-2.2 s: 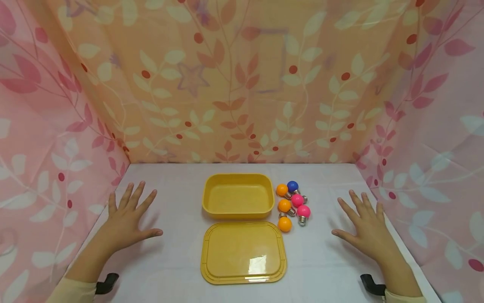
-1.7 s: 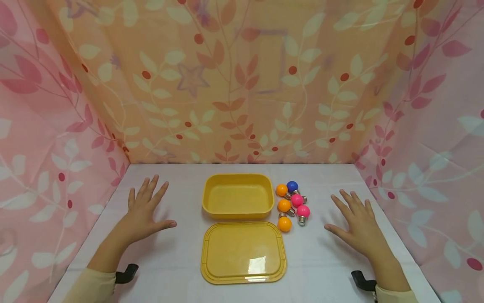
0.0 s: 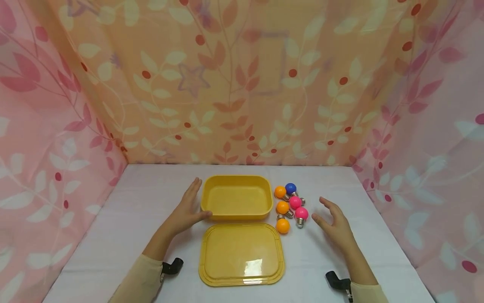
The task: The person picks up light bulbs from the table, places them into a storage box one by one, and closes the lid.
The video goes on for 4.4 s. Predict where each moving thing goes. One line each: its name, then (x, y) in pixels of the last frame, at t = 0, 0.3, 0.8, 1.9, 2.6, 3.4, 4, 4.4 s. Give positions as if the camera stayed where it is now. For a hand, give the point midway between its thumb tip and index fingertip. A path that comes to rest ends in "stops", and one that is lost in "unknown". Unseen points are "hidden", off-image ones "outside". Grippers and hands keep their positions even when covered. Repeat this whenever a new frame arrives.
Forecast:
pink light bulb: (302, 215) (302, 215) (302, 215) (304, 214) (305, 201) (286, 182) (261, 171) (248, 173)
right hand: (316, 208) (315, 211) (310, 211) (307, 213) (307, 199) (287, 181) (260, 169) (246, 170)

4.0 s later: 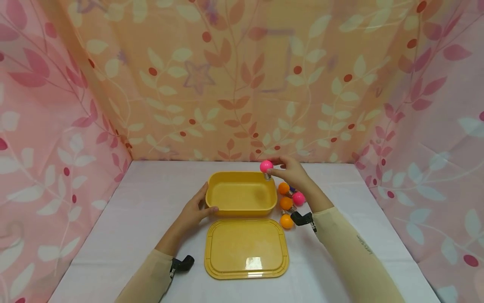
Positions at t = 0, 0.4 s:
pink light bulb: (266, 167) (252, 169)
right hand: (265, 166) (251, 167)

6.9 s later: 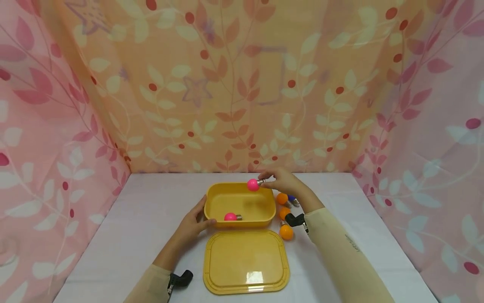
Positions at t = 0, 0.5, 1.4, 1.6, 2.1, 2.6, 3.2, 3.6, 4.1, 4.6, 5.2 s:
pink light bulb: (254, 184) (244, 193) (248, 195) stops
blue light bulb: (292, 199) (292, 199) (292, 199) (292, 199) (292, 199) (292, 199) (292, 199) (293, 193) (292, 193) (295, 191) (300, 183)
right hand: (257, 184) (245, 188) (271, 184) (283, 186) (293, 192) (301, 191) (298, 198) (297, 200) (297, 199) (300, 197) (304, 189)

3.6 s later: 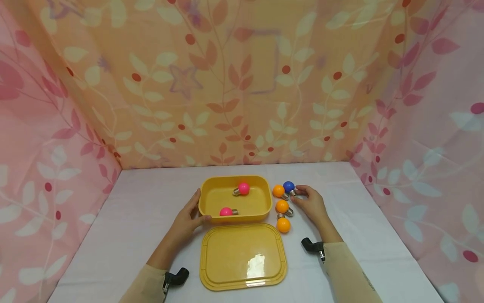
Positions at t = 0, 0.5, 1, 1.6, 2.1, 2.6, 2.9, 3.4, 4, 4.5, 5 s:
blue light bulb: (289, 187) (289, 187) (291, 185) (296, 177) (287, 175) (268, 170) (252, 174) (236, 184) (230, 192) (250, 201) (250, 201)
right hand: (294, 193) (294, 192) (297, 190) (301, 182) (294, 179) (276, 172) (260, 174) (243, 182) (236, 188) (238, 188) (252, 184)

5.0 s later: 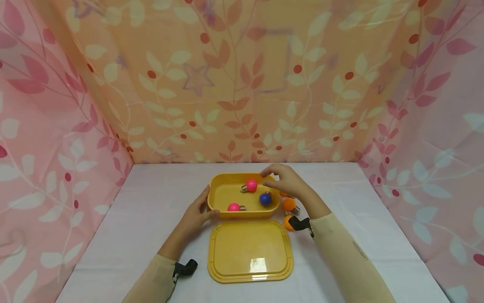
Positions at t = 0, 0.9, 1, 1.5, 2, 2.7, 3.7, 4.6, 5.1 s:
orange light bulb: (289, 204) (289, 204) (289, 204) (289, 204) (289, 204) (289, 205) (291, 201) (289, 191) (277, 182)
right hand: (260, 181) (281, 194) (283, 194) (291, 194) (293, 198) (291, 205) (292, 201) (289, 190) (277, 183)

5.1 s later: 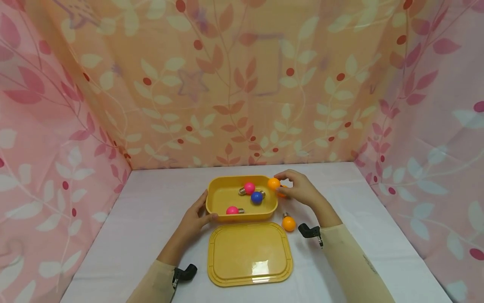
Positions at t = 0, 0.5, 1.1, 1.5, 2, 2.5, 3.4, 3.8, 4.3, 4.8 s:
orange light bulb: (274, 183) (258, 180) (248, 183) (237, 202) stops
right hand: (274, 185) (258, 181) (247, 183) (252, 183) (275, 184) (284, 192) (291, 191) (290, 194) stops

